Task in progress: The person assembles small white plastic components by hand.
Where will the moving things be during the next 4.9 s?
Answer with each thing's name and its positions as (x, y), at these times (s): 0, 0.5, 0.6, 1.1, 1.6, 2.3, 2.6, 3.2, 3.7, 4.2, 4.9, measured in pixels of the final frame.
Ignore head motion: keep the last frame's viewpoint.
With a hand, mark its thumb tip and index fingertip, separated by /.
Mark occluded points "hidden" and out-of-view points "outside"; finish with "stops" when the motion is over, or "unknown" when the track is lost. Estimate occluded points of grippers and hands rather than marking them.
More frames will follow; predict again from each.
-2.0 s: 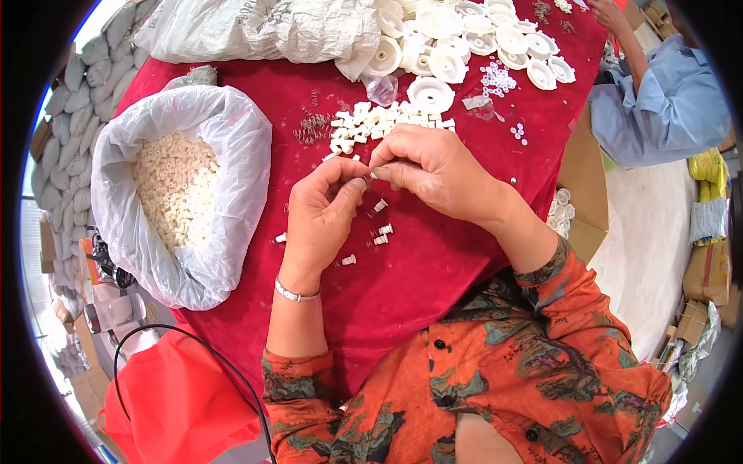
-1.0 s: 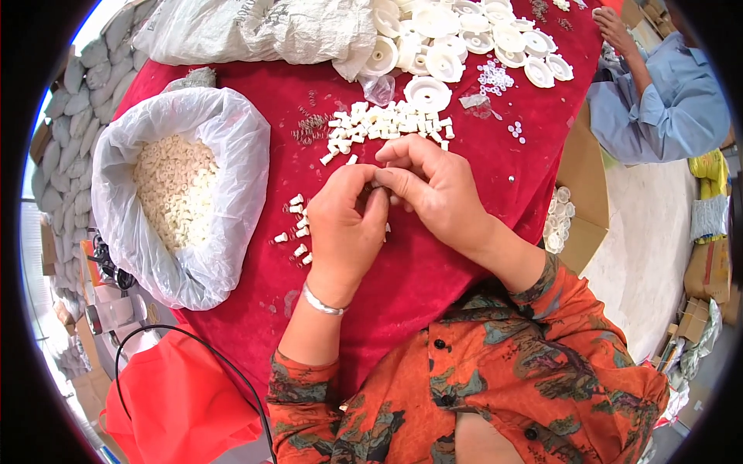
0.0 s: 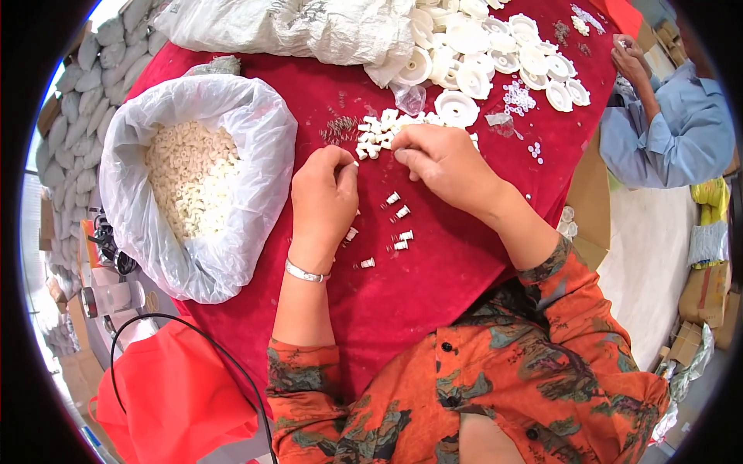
small white plastic plug: hidden hidden hidden hidden hidden hidden hidden hidden (395, 172) (386, 161) (380, 168)
small metal coil spring: hidden hidden hidden (369, 140) (351, 149) (345, 151) (344, 161) (340, 158) (359, 163) (378, 172) (367, 172)
left hand: (353, 170)/(347, 167) (354, 177)/(349, 168) (351, 176)/(348, 168) (355, 158)/(354, 150) (352, 155)/(349, 144) (342, 148)/(348, 145) (337, 155)/(341, 160) (330, 151)/(333, 148) (353, 169)/(356, 161) (369, 171)/(377, 164) (372, 175)/(370, 163)
right hand: (402, 156)/(401, 151) (373, 147)/(381, 139) (364, 141)/(371, 135) (388, 133)/(388, 129) (363, 148)/(364, 146) (365, 142)/(368, 143) (366, 122)/(367, 120) (400, 147)/(400, 140) (402, 176)/(401, 169) (398, 157)/(390, 159) (401, 165)/(390, 165)

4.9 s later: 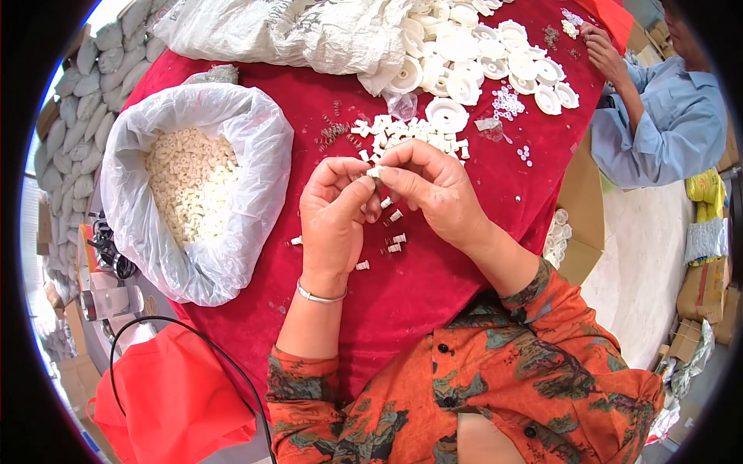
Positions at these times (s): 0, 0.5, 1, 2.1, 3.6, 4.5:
left hand: (365, 179)/(364, 168) (378, 183)/(369, 172) (376, 182)/(369, 171) (316, 177)/(316, 171) (372, 164)/(380, 157) (372, 167)/(378, 156)
right hand: (393, 168)/(383, 169) (396, 162)/(388, 166) (391, 172)/(385, 174) (352, 192)/(355, 184) (405, 148)/(393, 149) (405, 151)/(396, 151)

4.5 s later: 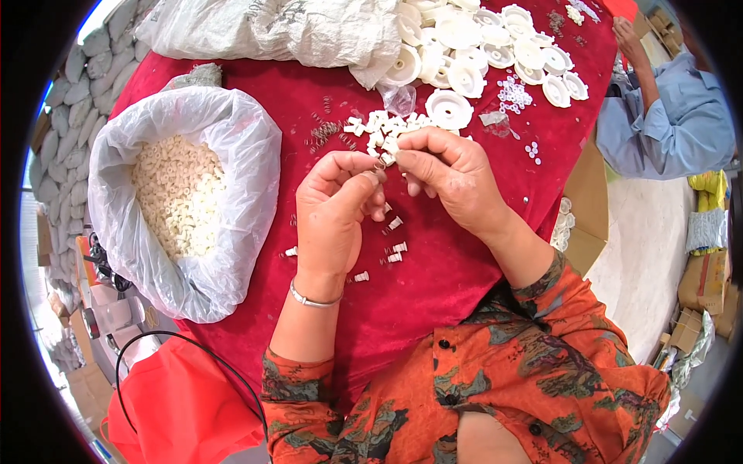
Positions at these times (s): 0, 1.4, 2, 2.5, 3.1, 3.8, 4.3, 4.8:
small white plastic plug: (388, 159) (389, 175) (382, 179) (367, 193) (353, 206) stops
small metal coil spring: (378, 167) (371, 174) (369, 181) (355, 196) (342, 211) stops
left hand: (367, 173)/(373, 161) (369, 176)/(381, 163) (377, 183)/(378, 174) (350, 198)/(349, 190) (331, 169)/(332, 164) (324, 156)/(325, 145) (320, 152)/(323, 144) (318, 156)/(315, 147)
right hand: (404, 154)/(393, 153) (403, 159)/(402, 187) (395, 159)/(402, 200) (370, 174)/(376, 168) (356, 144)/(363, 138) (346, 143)/(350, 143) (346, 144)/(344, 144) (341, 149)/(335, 136)

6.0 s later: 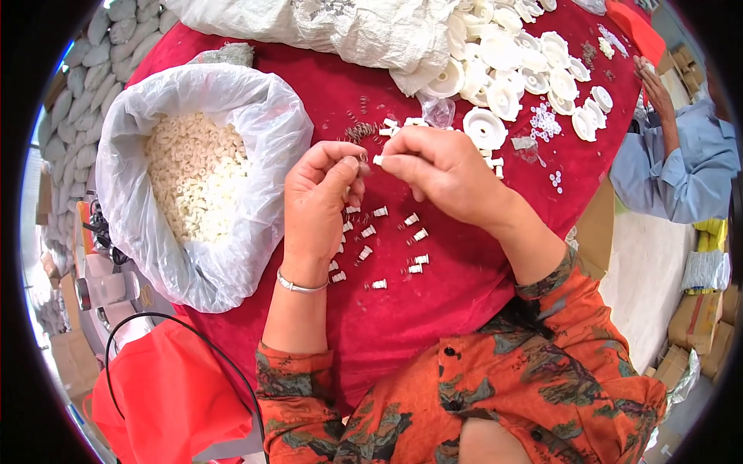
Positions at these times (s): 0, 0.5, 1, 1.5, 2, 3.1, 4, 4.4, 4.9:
small white plastic plug: (378, 160) (379, 171) (384, 174) (390, 172) (383, 170) (378, 160) (379, 166) (362, 152) (360, 156)
small metal coil spring: (362, 159) (371, 173) (373, 174) (370, 175) (364, 177) (362, 164) (365, 170) (349, 161) (348, 165)
left hand: (352, 161)/(357, 152) (367, 171)/(374, 160) (369, 175)/(374, 159) (385, 181)/(382, 169) (386, 179)/(379, 164) (369, 167)/(368, 156) (380, 172)/(379, 160) (357, 162)/(352, 152) (358, 163)/(356, 154)
right hand: (391, 167)/(392, 166) (388, 162)/(395, 184) (398, 160)/(399, 179) (397, 156)/(403, 180) (394, 153)/(387, 189) (393, 160)/(392, 160) (391, 164)/(385, 172) (384, 179)/(362, 149) (382, 194)/(355, 158)

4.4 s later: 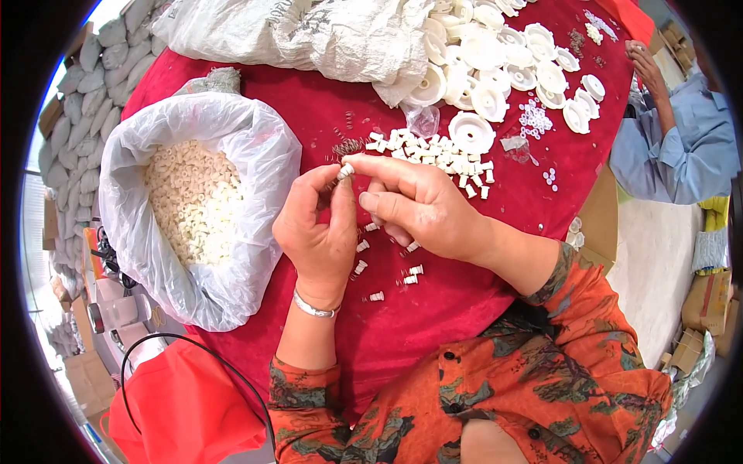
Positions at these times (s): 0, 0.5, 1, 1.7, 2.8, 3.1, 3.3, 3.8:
small white plastic plug: hidden hidden (383, 176) hidden (382, 151) (380, 153) (380, 158) (362, 161)
small metal coil spring: hidden hidden hidden hidden (379, 164) (376, 165) (377, 166) (358, 165)
left hand: (342, 180)/(337, 171) (344, 181)/(340, 174) (350, 206)/(348, 196) (356, 173)/(361, 164) (378, 171)/(376, 170) (375, 169)/(374, 166) (379, 167)/(375, 163) (362, 163)/(362, 160)
right hand: (368, 197)/(345, 168) (368, 211)/(340, 177) (387, 180)/(392, 173) (396, 186)/(397, 183) (392, 149)/(386, 150) (391, 150)/(386, 151) (389, 155)/(383, 155) (388, 176)/(369, 151)

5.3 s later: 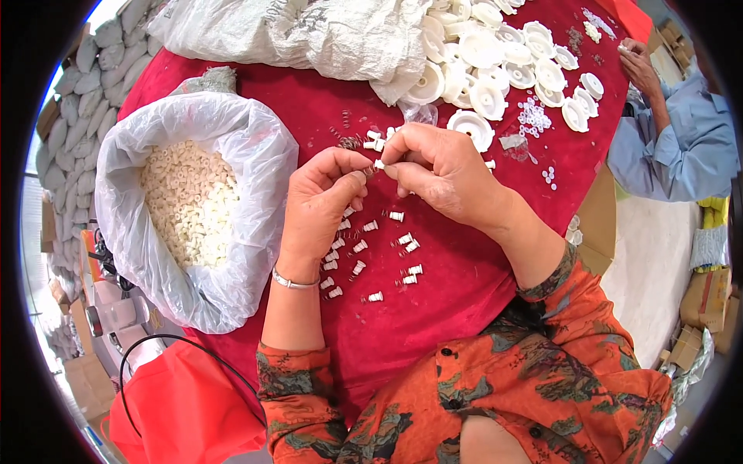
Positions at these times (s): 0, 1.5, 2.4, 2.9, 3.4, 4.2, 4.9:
small white plastic plug: (380, 165) (388, 206) stops
small metal coil spring: (368, 171) (376, 207) stops
small white plastic plug: hidden (401, 176) (380, 165) (380, 168) (383, 172) (367, 154) hidden
small metal coil spring: hidden (337, 162) (377, 172) (374, 170) (378, 173) (357, 160) hidden
left hand: (361, 174)/(369, 165) (334, 173)/(337, 162) (376, 170)/(382, 167) (369, 169)/(376, 160) (377, 171)/(378, 169) (359, 159)/(356, 157) (361, 183)/(355, 179)
right hand: (397, 170)/(393, 164) (407, 179)/(415, 173) (396, 164)/(386, 161) (396, 167)/(389, 162) (397, 165)/(393, 162) (395, 165)/(384, 151) (408, 132)/(401, 115)

